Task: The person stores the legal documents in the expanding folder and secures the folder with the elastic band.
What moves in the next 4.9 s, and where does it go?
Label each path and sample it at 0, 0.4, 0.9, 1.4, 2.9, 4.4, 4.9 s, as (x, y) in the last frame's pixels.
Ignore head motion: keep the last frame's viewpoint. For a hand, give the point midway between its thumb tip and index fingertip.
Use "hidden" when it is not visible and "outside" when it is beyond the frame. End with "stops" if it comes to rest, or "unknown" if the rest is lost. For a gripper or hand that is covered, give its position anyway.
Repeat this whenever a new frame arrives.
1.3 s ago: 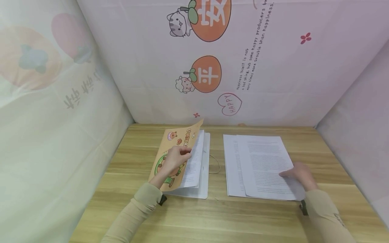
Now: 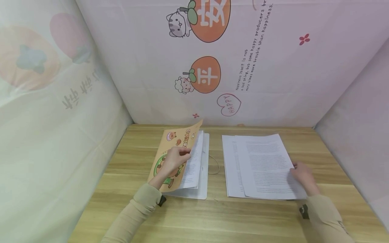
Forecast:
sheaf of printed documents: (267, 167) (268, 166) (271, 162) (270, 161) (252, 160) (239, 156) (234, 155)
right hand: (298, 168) (298, 167) (301, 166) (299, 167) (280, 167) (266, 162) (261, 161)

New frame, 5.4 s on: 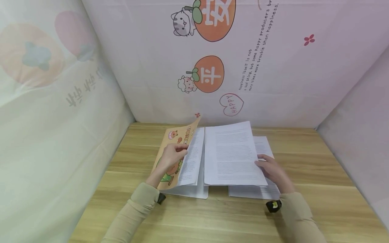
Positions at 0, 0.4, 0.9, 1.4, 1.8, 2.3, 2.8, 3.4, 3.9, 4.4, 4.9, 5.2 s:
sheaf of printed documents: (231, 155) (227, 154) (224, 153) (222, 154) (223, 154) (219, 157) (214, 156) (214, 155) (212, 154) (212, 154) (209, 158) (208, 158)
right hand: (258, 160) (254, 160) (251, 159) (248, 159) (248, 160) (247, 161) (241, 160) (240, 158) (238, 158) (239, 158) (236, 160) (235, 161)

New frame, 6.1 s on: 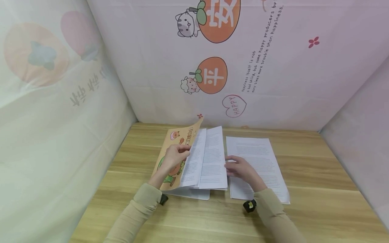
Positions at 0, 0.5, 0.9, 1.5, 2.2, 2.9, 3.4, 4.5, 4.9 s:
right hand: (228, 162) (224, 163) (220, 163) (215, 164) (210, 164) (207, 164) (207, 165) (234, 165) (246, 165)

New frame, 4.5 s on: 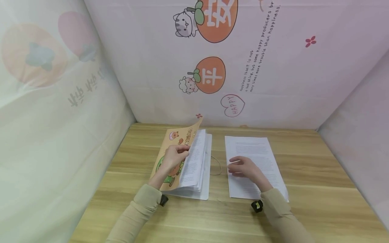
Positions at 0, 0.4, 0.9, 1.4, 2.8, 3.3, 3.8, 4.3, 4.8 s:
right hand: (233, 165) (245, 164) (257, 165) (266, 164) (274, 167) stops

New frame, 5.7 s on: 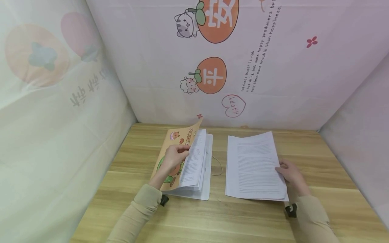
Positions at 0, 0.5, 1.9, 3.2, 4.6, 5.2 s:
sheaf of printed documents: (253, 167) (254, 163) (235, 161) (231, 160) (226, 160) (220, 160)
right hand: (280, 166) (281, 165) (261, 163) (258, 162) (252, 163) (246, 162)

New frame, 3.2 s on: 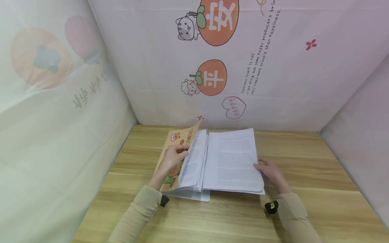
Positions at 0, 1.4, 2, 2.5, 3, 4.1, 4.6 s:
sheaf of printed documents: (232, 161) (227, 162) (220, 161) (218, 160) (217, 159) (215, 164) (214, 161)
right hand: (258, 164) (252, 164) (246, 163) (244, 162) (243, 161) (241, 163) (239, 161)

